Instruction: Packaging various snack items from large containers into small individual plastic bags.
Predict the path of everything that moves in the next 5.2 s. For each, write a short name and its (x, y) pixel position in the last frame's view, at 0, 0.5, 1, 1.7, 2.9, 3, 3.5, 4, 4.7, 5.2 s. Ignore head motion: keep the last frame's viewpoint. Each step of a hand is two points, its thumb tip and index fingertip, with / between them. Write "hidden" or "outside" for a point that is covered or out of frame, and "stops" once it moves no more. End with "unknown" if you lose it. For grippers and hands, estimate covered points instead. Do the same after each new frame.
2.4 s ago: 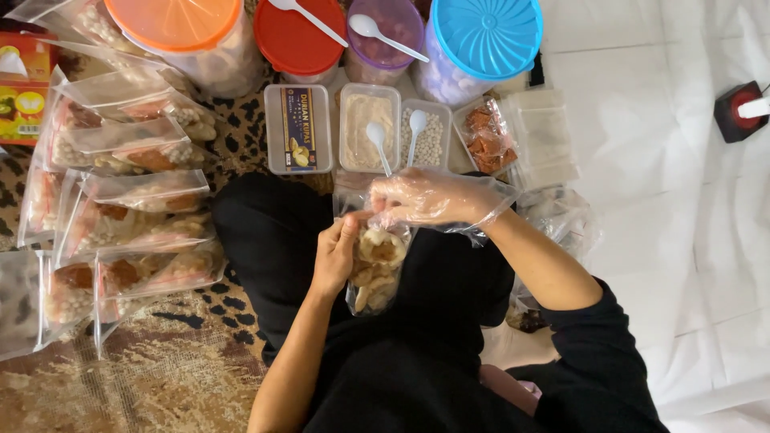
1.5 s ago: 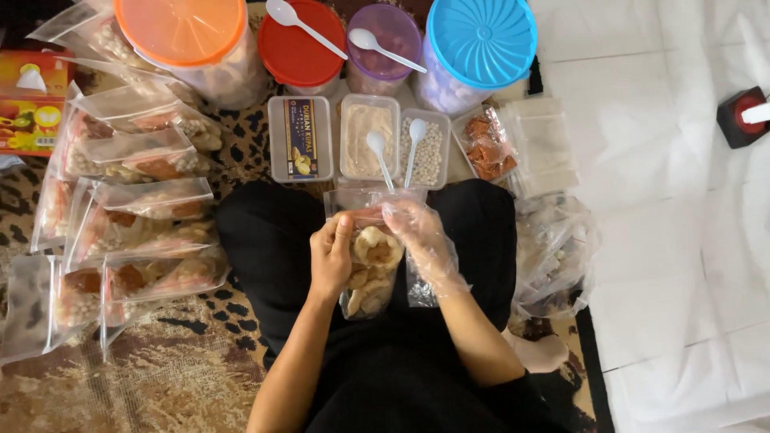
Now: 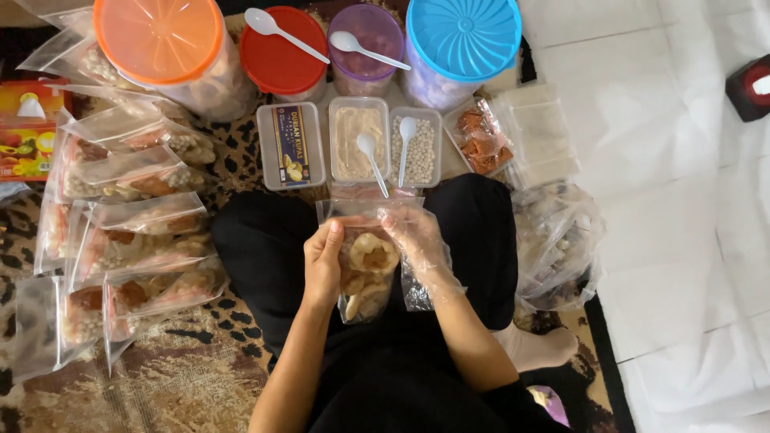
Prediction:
left hand: (341, 218)/(365, 218) (336, 216)/(359, 212) (346, 221)/(365, 216) (369, 233)/(369, 229) (350, 231)/(352, 231) (353, 232)/(353, 231) (351, 230)/(353, 230) (337, 227)/(337, 236) (368, 235)/(362, 234) (338, 222)/(352, 232)
right hand: (374, 220)/(384, 223) (395, 208)/(393, 210) (384, 205)/(395, 203) (367, 225)/(378, 227) (381, 227)/(386, 231) (382, 226)/(387, 230) (384, 226)/(389, 229) (384, 222)/(385, 224) (376, 230)/(381, 228) (381, 216)/(385, 215)

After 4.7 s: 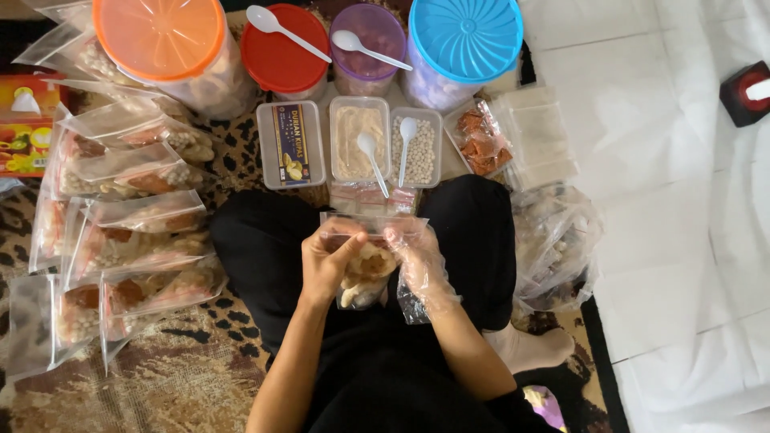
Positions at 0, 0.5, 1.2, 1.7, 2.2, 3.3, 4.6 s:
clear zip bag of pale crackers: (367, 260) (367, 259) (365, 252) (353, 254) (365, 234) (354, 225) (334, 233)
left hand: (370, 233)/(364, 233) (339, 221)/(353, 230) (351, 218)/(351, 231) (320, 211)/(323, 227) (320, 217)/(323, 208) (363, 254)/(346, 235) (308, 250)/(321, 232)
right hand: (377, 229)/(383, 226) (382, 215)/(386, 213) (366, 234)/(372, 231) (392, 237)/(402, 244) (351, 257)/(360, 221) (352, 234)/(357, 222) (328, 264)/(347, 234)

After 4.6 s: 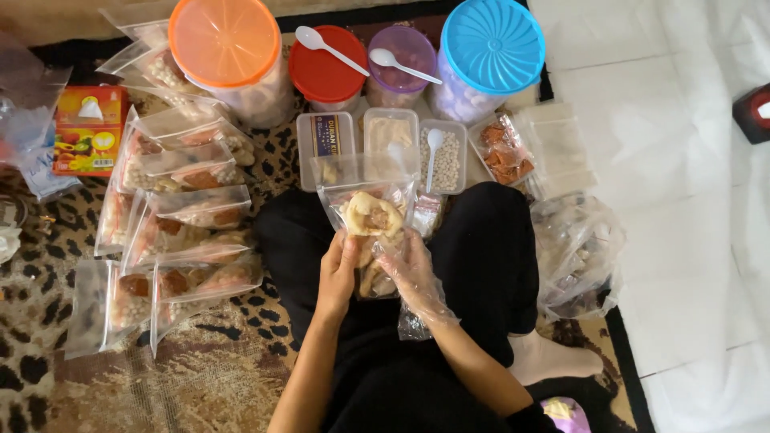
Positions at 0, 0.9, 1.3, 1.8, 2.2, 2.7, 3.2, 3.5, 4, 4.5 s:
clear zip bag of pale crackers: (373, 224) (378, 216) (383, 211) (380, 210) (382, 211) (379, 219) (396, 224) (391, 223) (369, 237) (245, 347)
left hand: (350, 238)/(361, 224) (338, 217)/(346, 220) (403, 262)/(382, 220) (404, 263)/(375, 235) (403, 261)/(377, 223) (398, 267)/(377, 233) (403, 291)/(392, 234) (398, 282)/(386, 226) (389, 265)/(374, 228) (265, 359)/(249, 329)
right hand: (368, 252)/(384, 227) (377, 248)/(391, 221) (378, 241)/(404, 227) (376, 237)/(389, 227) (392, 225)/(396, 220) (384, 217)/(389, 195) (425, 165)/(430, 180) (427, 162)/(413, 184) (419, 177)/(381, 189) (416, 187)/(389, 196)

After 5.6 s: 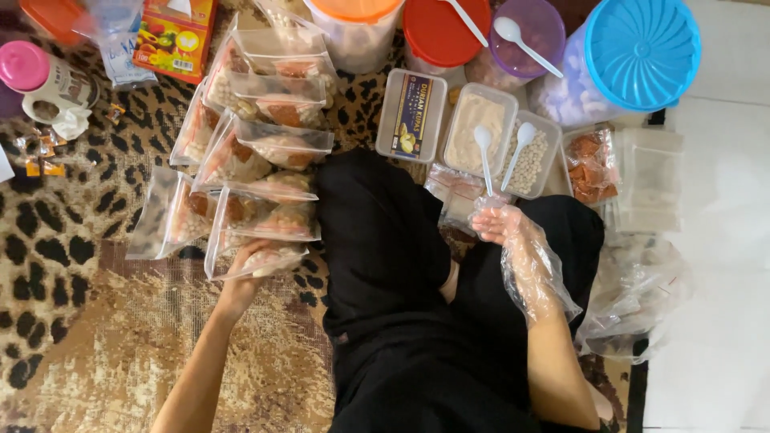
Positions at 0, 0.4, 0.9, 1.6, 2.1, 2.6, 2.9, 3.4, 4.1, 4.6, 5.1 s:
small empty clear zip bag: hidden hidden hidden hidden hidden hidden hidden hidden (499, 239) (512, 258) (508, 260)
left hand: (276, 272)/(270, 246) (281, 290)/(259, 270) (384, 285)/(397, 283) (446, 188)/(431, 180) (436, 181)/(431, 179) (428, 178)/(426, 178) (424, 179)/(421, 181) (437, 191)/(434, 192) (495, 247)/(498, 246) (500, 256)/(503, 253) (499, 257)/(501, 256)
right hand: (510, 215)/(484, 214) (510, 215)/(482, 215) (577, 208)/(536, 195) (616, 211)/(583, 192) (610, 207)/(578, 188) (601, 203)/(570, 186) (595, 201)/(565, 186) (579, 207)/(549, 191) (504, 233)/(498, 233) (521, 259)/(516, 260) (517, 265)/(515, 266)

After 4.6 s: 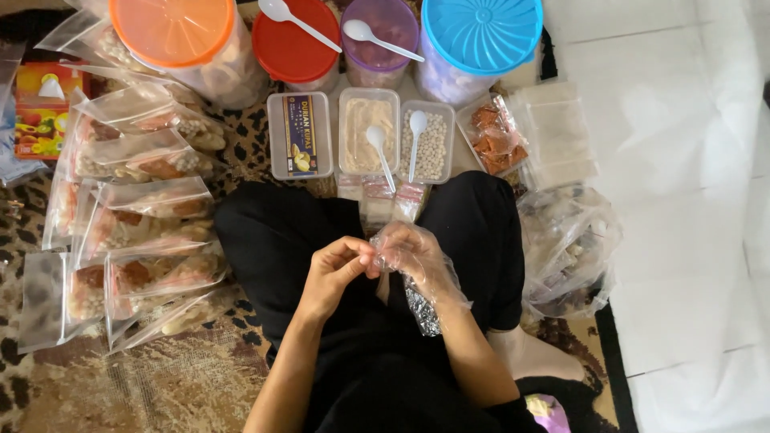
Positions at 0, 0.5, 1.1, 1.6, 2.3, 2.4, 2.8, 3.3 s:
small empty clear zip bag: (377, 256) (373, 259) (350, 232) (348, 242) (358, 253) (357, 249) (369, 242) (368, 242)
left hand: (371, 256)/(376, 252) (370, 258)/(374, 256) (362, 254)/(363, 248) (363, 259)/(364, 258) (348, 249)/(352, 250) (349, 247)/(353, 249) (363, 251)/(364, 248) (390, 266)/(378, 225)
right hand: (373, 257)/(376, 258) (372, 264)/(377, 265) (355, 254)/(360, 246) (365, 244)/(374, 256) (357, 251)/(360, 258) (359, 249)/(361, 256) (373, 240)/(373, 231) (384, 238)/(374, 205)

